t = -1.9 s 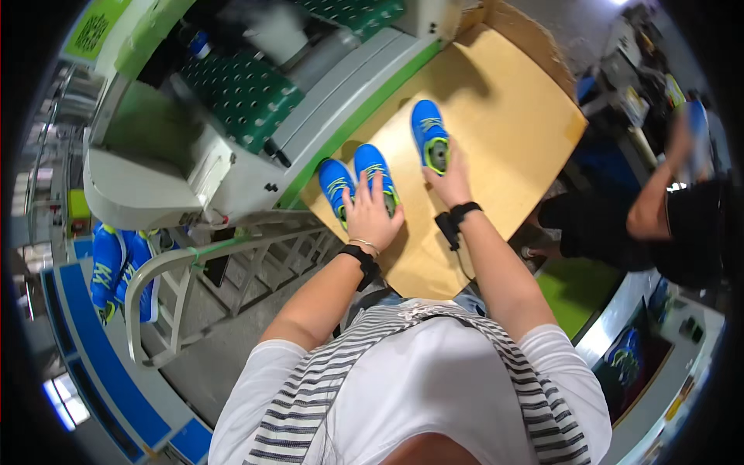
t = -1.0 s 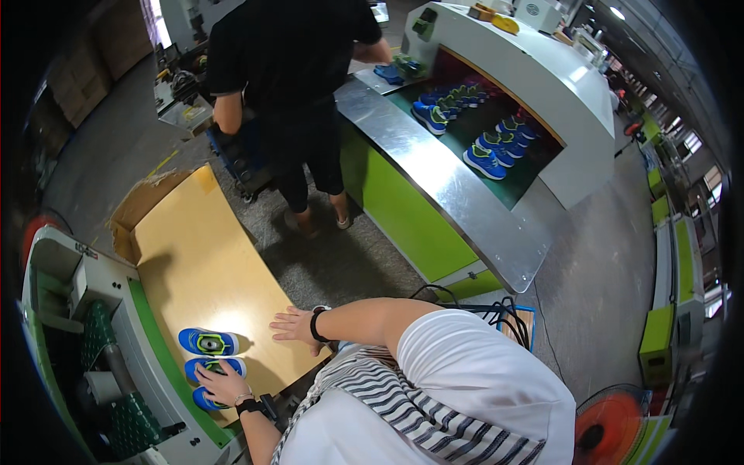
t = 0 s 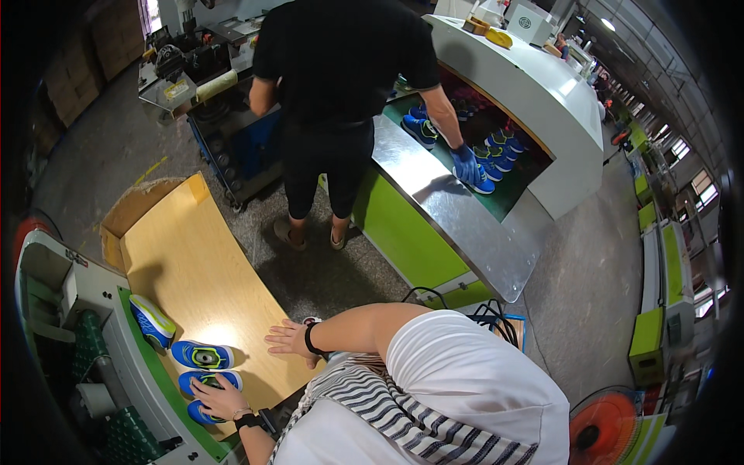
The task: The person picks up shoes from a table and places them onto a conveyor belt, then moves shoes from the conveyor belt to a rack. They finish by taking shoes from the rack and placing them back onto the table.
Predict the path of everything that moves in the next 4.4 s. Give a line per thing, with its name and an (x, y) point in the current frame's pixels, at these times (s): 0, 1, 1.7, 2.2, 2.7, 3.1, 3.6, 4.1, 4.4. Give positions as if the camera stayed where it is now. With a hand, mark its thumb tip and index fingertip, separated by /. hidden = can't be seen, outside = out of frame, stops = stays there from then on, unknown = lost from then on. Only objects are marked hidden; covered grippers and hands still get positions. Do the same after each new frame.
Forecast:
blue sneaker with lime trim: (152, 322) (147, 325) (200, 325) (221, 327) (175, 387) (194, 394) stops

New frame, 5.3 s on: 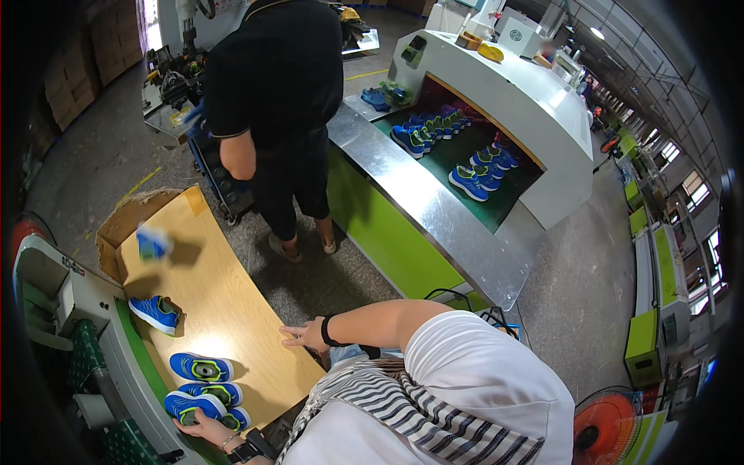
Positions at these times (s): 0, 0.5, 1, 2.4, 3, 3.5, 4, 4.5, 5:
blue sneaker with lime trim: (194, 407) (194, 406) (195, 405) (200, 404) (200, 405) (199, 406) (207, 410) (197, 413) (119, 452)
blue sneaker with lime trim: (152, 243) (152, 243) (152, 243) (159, 274) (216, 341) (223, 338) stops
blue sneaker with lime trim: hidden hidden hidden hidden hidden (117, 304) (117, 304) (155, 259) (71, 362)
left hand: (192, 411)/(173, 419) (191, 409)/(172, 418) (192, 409)/(173, 418) (215, 408)/(189, 420) unknown

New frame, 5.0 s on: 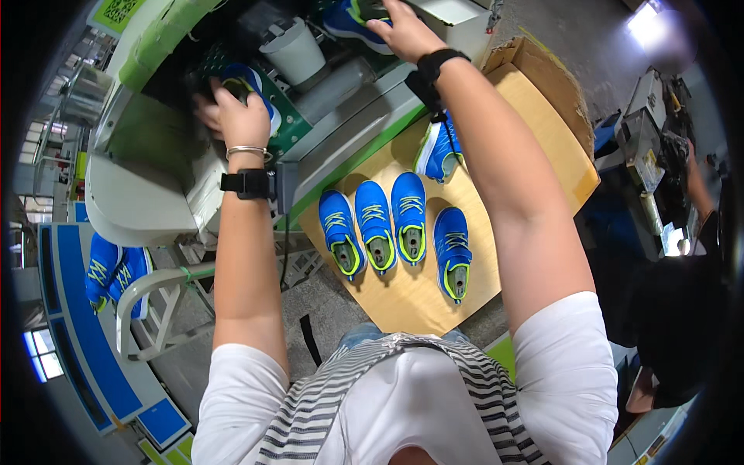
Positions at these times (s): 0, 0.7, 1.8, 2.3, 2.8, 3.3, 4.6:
blue sneaker with lime trim: (248, 95) (229, 73) (229, 73) (229, 73) (229, 73) hidden hidden
blue sneaker with lime trim: (439, 149) (454, 158) (295, 229) (267, 114) (258, 93) (217, 120) (217, 120)
blue sneaker with lime trim: (452, 253) (452, 253) (452, 253) (452, 253) (452, 253) (452, 247) (438, 276)
blue sneaker with lime trim: (358, 23) (333, 8) (333, 8) (333, 8) (333, 8) (333, 8) hidden
blue sneaker with lime trim: hidden hidden (395, 156) (425, 133) (391, 22) (346, 20) (346, 20)
left hand: (249, 91)/(205, 75) (439, 161)/(449, 167) (287, 260)/(289, 211) (275, 113)/(243, 97) (276, 98)/(231, 88) (380, 222)/(380, 196) (385, 213)/(382, 189)
right hand: (370, 25)/outside (475, 325)/(488, 311) (438, 150)/(450, 151) (458, 131)/(464, 116) (392, 71)/(422, 42) (432, 274)/(455, 242) (422, 303)/(454, 276)

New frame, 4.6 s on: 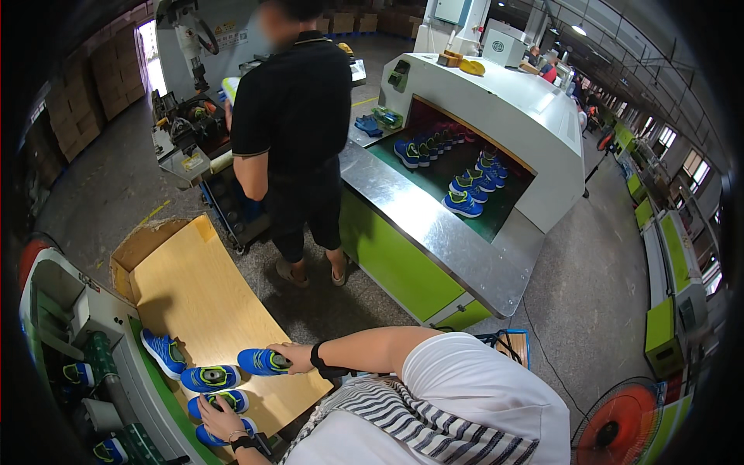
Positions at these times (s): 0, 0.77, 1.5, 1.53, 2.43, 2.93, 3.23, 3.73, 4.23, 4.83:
blue sneaker with lime trim: (164, 352) (164, 352) (164, 352) (164, 352) (164, 352) (164, 352) (164, 352) (162, 359) (208, 331) (119, 404)
blue sneaker with lime trim: hidden hidden hidden hidden (160, 322) (160, 322) (159, 314) (212, 332) (222, 293) (114, 332)

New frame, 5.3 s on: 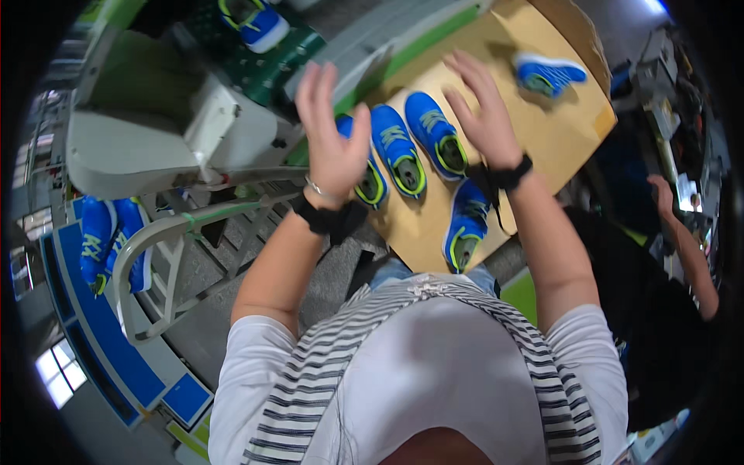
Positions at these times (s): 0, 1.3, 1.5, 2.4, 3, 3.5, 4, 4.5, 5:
blue sneaker with lime trim: (467, 224) (262, 26) (254, 23) (241, 23) stops
blue sneaker with lime trim: (549, 74) (508, 142) (511, 146) outside stops
blue sneaker with lime trim: hidden hidden hidden hidden (499, 121) (499, 121) (499, 121) (486, 104) (537, 210)
left hand: (363, 109)/(333, 68) (310, 43)/(239, 33) (317, 34)/(238, 28) (410, 175)/(401, 140) (389, 144)/(379, 116) (396, 143)/(386, 116) (410, 160)/(402, 129) (399, 169)/(395, 141) (468, 168)/(443, 124)
right hand: (450, 95)/(449, 62) (521, 121)/(538, 104) (489, 146)/(526, 129) (461, 85)/(473, 61) (460, 316)/(469, 311) (473, 309)/(480, 305) (502, 281)/(510, 273) (470, 102)/(516, 91) (538, 216)/(544, 196)

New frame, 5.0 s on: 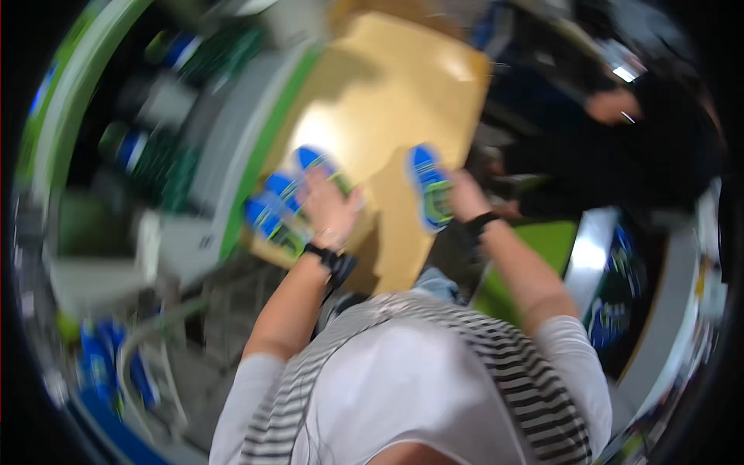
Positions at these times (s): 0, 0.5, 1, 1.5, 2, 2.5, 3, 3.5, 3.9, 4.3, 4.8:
blue sneaker with lime trim: (322, 172) (322, 189) (354, 228) (141, 153) (118, 186) (118, 186) (118, 186) (118, 186) (118, 186) (118, 186) hidden
blue sneaker with lime trim: (289, 194) (289, 194) (289, 194) (289, 194) (289, 194) (289, 194) (289, 194) (325, 223) (165, 186) (164, 169) (171, 184)
blue sneaker with lime trim: (430, 186) (399, 200) (396, 208) (400, 210) (325, 134) (138, 111) (138, 111) (138, 111) (138, 111) hidden hidden
blue sneaker with lime trim: hidden hidden (300, 131) (300, 131) (300, 131) (300, 131) (344, 200) (360, 225) (330, 168) (183, 69) hidden
blue sneaker with lime trim: hidden hidden hidden hidden hidden hidden hidden (306, 120) (306, 120) (306, 120) (313, 161)
left hand: (355, 191)/(315, 169) (326, 199)/(304, 172) (345, 234)/(338, 207) (150, 132)/(130, 149) (232, 203)/(202, 193) (309, 230)/(285, 209) (314, 222)/(276, 204) (355, 246)/(322, 219) (202, 198)/(152, 196) (163, 157)/(122, 170) (136, 169)/(96, 186)
right hand: (443, 189)/(438, 169) (383, 224)/(404, 187) (383, 236)/(407, 194) (388, 238)/(410, 198) (364, 161)/(384, 109) (215, 81)/(217, 40) (367, 202)/(358, 172) (377, 246)/(389, 203) (360, 178)/(377, 140) (202, 74)/(204, 34) (335, 162)/(307, 152)

